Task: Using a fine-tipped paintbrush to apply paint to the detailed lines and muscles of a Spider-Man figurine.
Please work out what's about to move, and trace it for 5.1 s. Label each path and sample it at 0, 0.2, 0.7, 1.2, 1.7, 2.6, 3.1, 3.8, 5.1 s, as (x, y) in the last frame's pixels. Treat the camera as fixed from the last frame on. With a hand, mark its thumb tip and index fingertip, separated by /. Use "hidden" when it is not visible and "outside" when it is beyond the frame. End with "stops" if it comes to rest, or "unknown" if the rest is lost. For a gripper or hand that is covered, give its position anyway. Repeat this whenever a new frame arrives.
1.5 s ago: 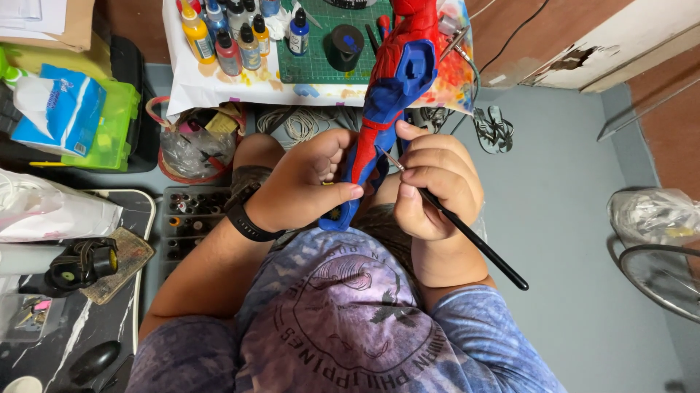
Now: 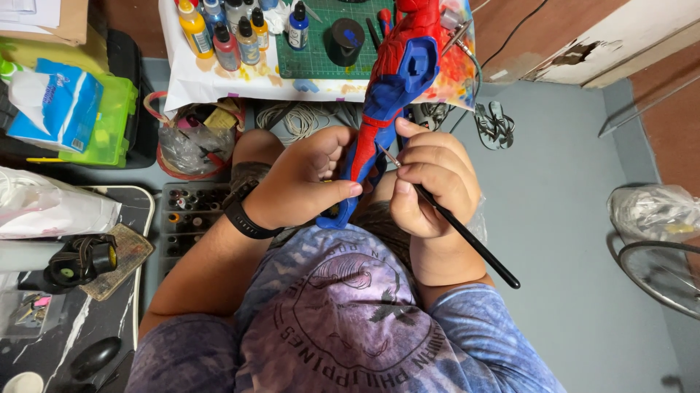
black fine-tipped paintbrush: (448, 216) (449, 216) (452, 219) (450, 217) (452, 219) (446, 211) (444, 213) (444, 216) (473, 179)
right hand: (400, 179)/(401, 173) (399, 179)/(401, 174) (401, 180)/(401, 177) (399, 179)/(401, 174) (400, 181)/(400, 178) (405, 170)/(407, 166) (399, 171)/(402, 166) (396, 178)/(399, 172) (414, 159)/(413, 158)

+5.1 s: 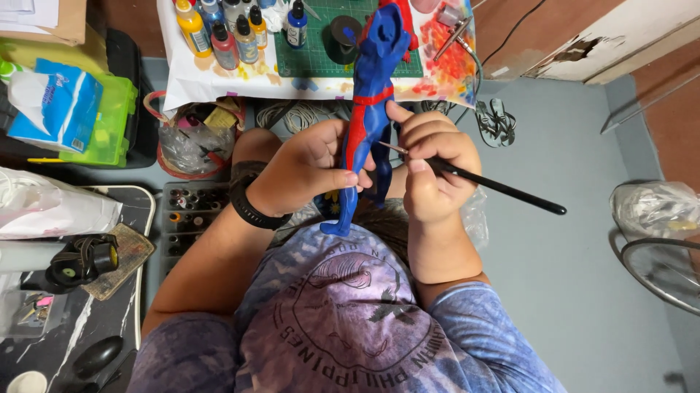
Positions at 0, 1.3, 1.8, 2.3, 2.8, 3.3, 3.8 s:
red and blue Spider-Man figurine: (372, 96) (364, 65) (363, 66) (350, 61) (339, 40) (357, 21) (360, 24)
black fine-tipped paintbrush: (472, 177) (467, 166) (465, 166) (461, 169) (405, 155) (390, 161) (383, 161)
left hand: (359, 180)/(368, 140) (353, 143)/(338, 97) (353, 143)/(339, 97) (345, 137)/(342, 97) (322, 124)/(338, 87) (338, 96)/(344, 77) (341, 94)/(353, 80)
right hand: (413, 156)/(412, 155) (425, 151)/(429, 150) (425, 153)/(429, 150) (435, 137)/(434, 129) (366, 141)/(374, 116) (356, 133)/(379, 123) (349, 134)/(374, 130)

